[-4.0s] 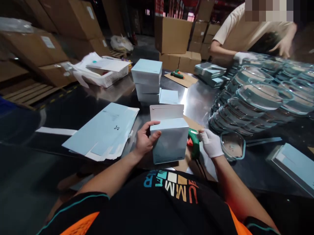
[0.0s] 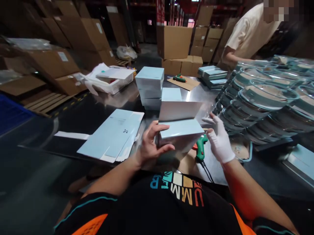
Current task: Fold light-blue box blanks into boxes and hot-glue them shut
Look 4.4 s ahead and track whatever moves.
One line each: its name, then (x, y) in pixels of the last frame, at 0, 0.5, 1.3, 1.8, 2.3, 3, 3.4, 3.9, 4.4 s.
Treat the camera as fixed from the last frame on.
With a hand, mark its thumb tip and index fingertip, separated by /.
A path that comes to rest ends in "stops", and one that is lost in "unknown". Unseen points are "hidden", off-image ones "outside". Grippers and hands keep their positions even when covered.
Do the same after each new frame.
light-blue cardboard box: (180, 134) (168, 139) (180, 136) (185, 141) (182, 141) (184, 143) (186, 144) (184, 141) (182, 123)
green hot glue gun: (201, 147) (215, 129) (225, 130) (206, 155) stops
left hand: (173, 149)/(168, 128) (157, 129)/(152, 119) (175, 139)/(168, 126) (176, 140)/(171, 126) (173, 148)/(173, 131) (170, 150)/(179, 124) (173, 139)/(182, 130) (175, 165)/(177, 122) (164, 130)/(158, 99)
right hand: (199, 130)/(204, 117) (208, 142)/(212, 135) (205, 135)/(206, 138) (208, 126)/(203, 120) (197, 148)/(194, 137) (202, 151)/(204, 131) (202, 146)/(199, 135) (198, 151)/(200, 128) unknown

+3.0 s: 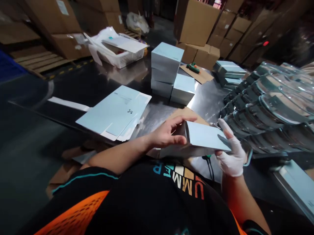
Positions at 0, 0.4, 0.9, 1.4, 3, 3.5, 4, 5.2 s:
light-blue cardboard box: (199, 139) (200, 140) (200, 137) (209, 117) hidden hidden (187, 135) (187, 133)
glass food container with lid: (247, 155) (247, 155) (247, 155) hidden (200, 139) (191, 136) (186, 133) hidden
left hand: (189, 144)/(198, 118) (194, 133)/(199, 125) (192, 161)/(199, 114) (186, 121)/(192, 82) unknown
right hand: (215, 151)/(222, 130) (216, 145)/(215, 134) (210, 149)/(218, 126) unknown

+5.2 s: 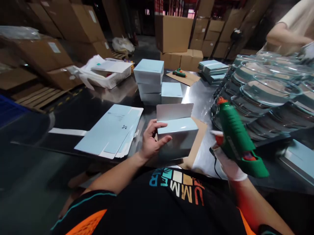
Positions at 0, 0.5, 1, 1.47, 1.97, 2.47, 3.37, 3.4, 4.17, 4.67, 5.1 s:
light-blue cardboard box: (177, 136) (177, 133) (174, 133) (175, 136) (169, 138) (169, 135) (172, 141) (171, 141) (178, 140) (188, 148) (189, 150)
left hand: (170, 136)/(165, 126) (177, 141)/(170, 129) (163, 135)/(161, 125) (163, 139)/(155, 125) (164, 141)/(166, 137) (151, 120)/(163, 127) unknown

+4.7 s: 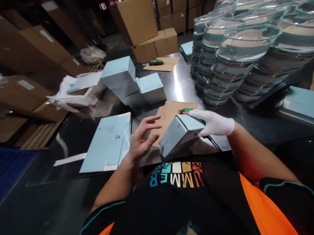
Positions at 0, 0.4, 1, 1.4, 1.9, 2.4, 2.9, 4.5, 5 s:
light-blue cardboard box: (180, 134) (179, 135) (188, 135) (186, 136) (183, 140) (176, 138) (172, 140) hidden (173, 127)
left hand: (159, 135)/(162, 127) (180, 127)/(183, 122) (188, 134)/(186, 131) (187, 138)/(184, 133) (186, 143)/(182, 136) (177, 137)/(180, 124) (169, 133)/(181, 121) unknown
right hand: (194, 136)/(181, 114) (192, 137)/(179, 113) (190, 139)/(177, 117) (189, 138)/(178, 121) (189, 141)/(177, 123) (186, 144)/(172, 122) (184, 144)/(172, 126) unknown

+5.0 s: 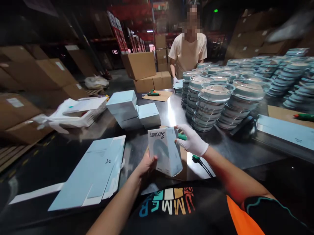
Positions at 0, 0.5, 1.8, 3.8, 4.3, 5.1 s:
light-blue cardboard box: (165, 150) (165, 152) (144, 129) (179, 150) (172, 146) (195, 177)
glass food container with lid: hidden hidden hidden (179, 140) (182, 138) (199, 166)
torn light-blue cardboard piece: hidden hidden hidden (214, 127) (205, 135) (232, 167)
left hand: (158, 155)/(159, 145) (158, 158)/(157, 148) (127, 130)/(145, 129) (165, 141)/(176, 149) (156, 137)/(168, 142) unknown
right hand: (175, 139)/(173, 128) (174, 141)/(171, 129) (197, 142)/(196, 143) (216, 119)/(206, 125) (192, 142)/(205, 133) (215, 172)/(219, 168)

